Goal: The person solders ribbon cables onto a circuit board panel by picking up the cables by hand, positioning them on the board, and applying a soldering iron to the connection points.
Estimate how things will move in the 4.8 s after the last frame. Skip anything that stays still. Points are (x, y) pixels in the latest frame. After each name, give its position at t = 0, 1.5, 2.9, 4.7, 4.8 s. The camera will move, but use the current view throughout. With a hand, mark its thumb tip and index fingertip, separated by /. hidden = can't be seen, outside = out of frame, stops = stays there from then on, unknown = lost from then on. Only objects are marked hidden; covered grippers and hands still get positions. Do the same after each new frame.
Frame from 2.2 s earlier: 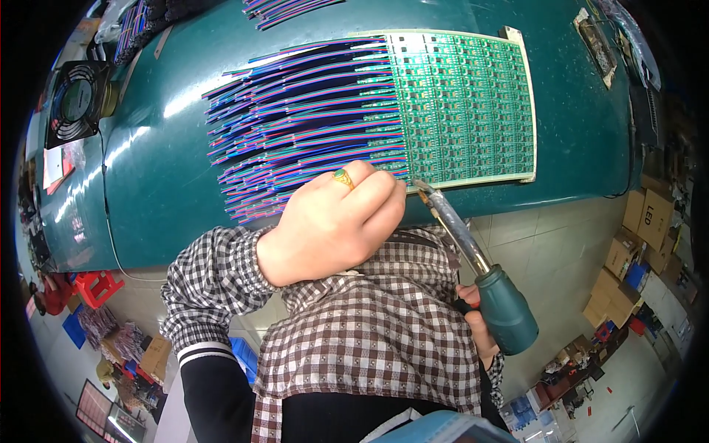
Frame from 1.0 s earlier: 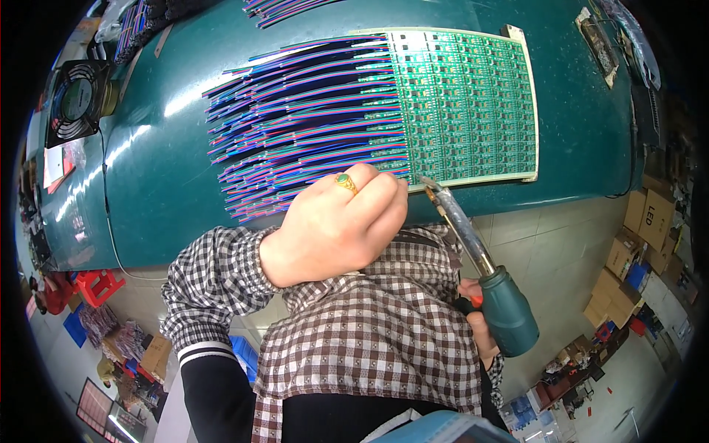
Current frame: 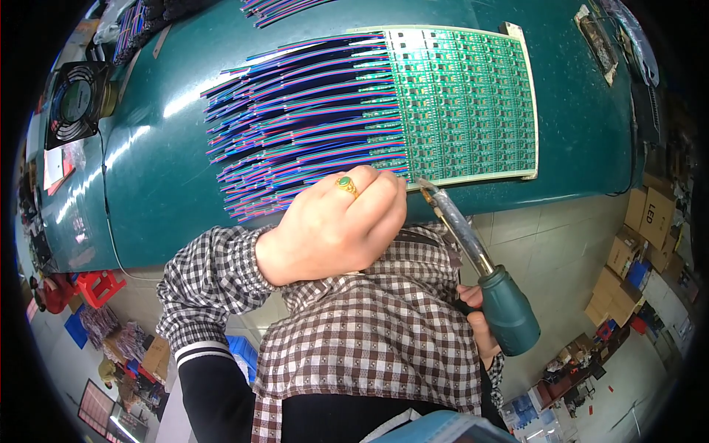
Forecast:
green soldering gun: (503, 292) (503, 294) (500, 293) (579, 257) (583, 249)
left hand: (370, 209)/(397, 182) (377, 209)/(402, 183) (374, 212)/(400, 181) (361, 222)/(390, 194) (352, 223)/(388, 195)
right hand: (451, 322)/(474, 284) (452, 320)/(476, 285) (450, 321)/(473, 284) (566, 278)/(550, 230) (571, 271)/(553, 226)

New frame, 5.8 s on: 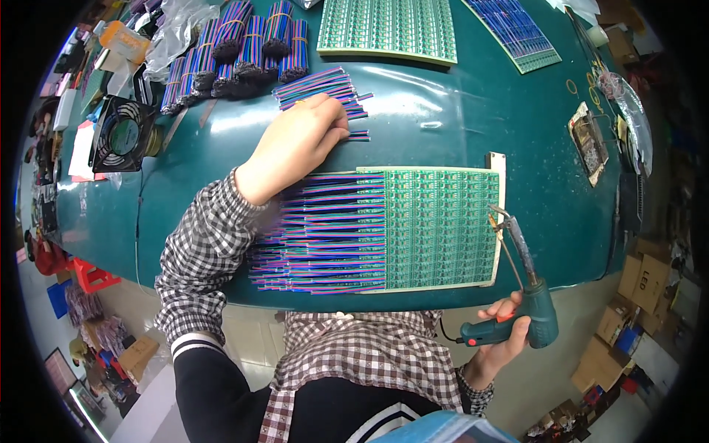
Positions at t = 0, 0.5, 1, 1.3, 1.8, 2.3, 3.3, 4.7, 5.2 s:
green soldering gun: (537, 303) (536, 297) (530, 302) (524, 302) (510, 311) (504, 306) stops
left hand: (341, 130)/(337, 123) (377, 215)/(399, 189) (379, 220)/(405, 190) (384, 218)/(407, 191) (388, 222)/(411, 197) stops
right hand: (527, 319)/(514, 288) (520, 320)/(509, 290) (513, 323)/(507, 287) (500, 322)/(498, 286) (462, 334)/(494, 293) (450, 333)/(489, 294) (448, 328)/(480, 293) stops

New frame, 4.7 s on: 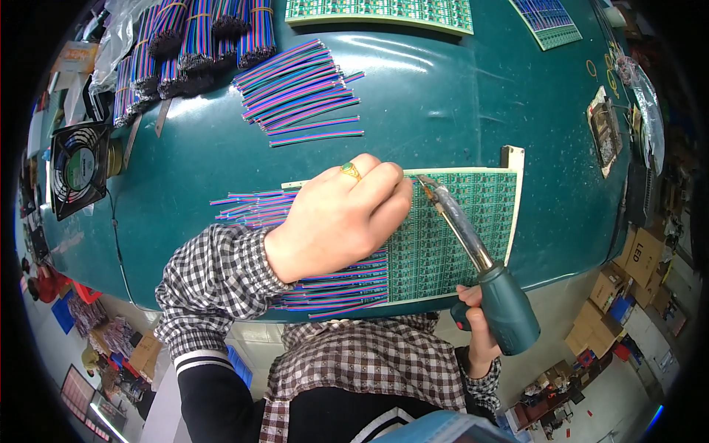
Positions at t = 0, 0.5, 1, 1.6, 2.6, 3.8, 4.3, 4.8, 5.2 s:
green soldering gun: (502, 292) (505, 293) (506, 293) (587, 293) (545, 290) (500, 287) (497, 285) (500, 287) (503, 288)
right hand: (447, 315)/(479, 279) (449, 317)/(482, 281) (453, 318)/(485, 277) (568, 299)/(577, 270) (521, 312)/(520, 267) (441, 310)/(477, 271) stops

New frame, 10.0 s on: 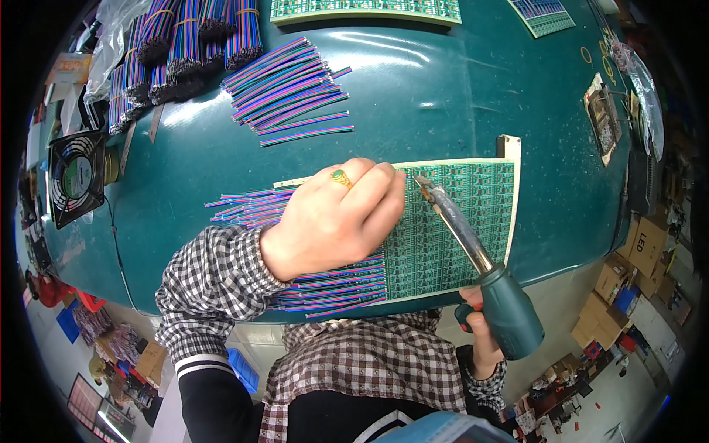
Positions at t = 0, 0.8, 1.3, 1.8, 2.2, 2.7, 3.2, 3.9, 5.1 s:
green soldering gun: (503, 295) (502, 295) (500, 295) (499, 295) (501, 297) (510, 296) (533, 290) (535, 283) (530, 293)
short multicolored ribbon cable: (306, 134) (306, 134) (306, 134) (306, 134) (306, 134) (306, 134) (335, 130) (344, 126) (405, 178)
right hand: (446, 320)/(479, 283) (445, 322)/(478, 286) (441, 321)/(474, 288) (441, 321)/(473, 288) (442, 323)/(475, 288) (451, 323)/(480, 286) (507, 313)/(504, 277) (514, 305)/(512, 266) (499, 316)/(505, 273)

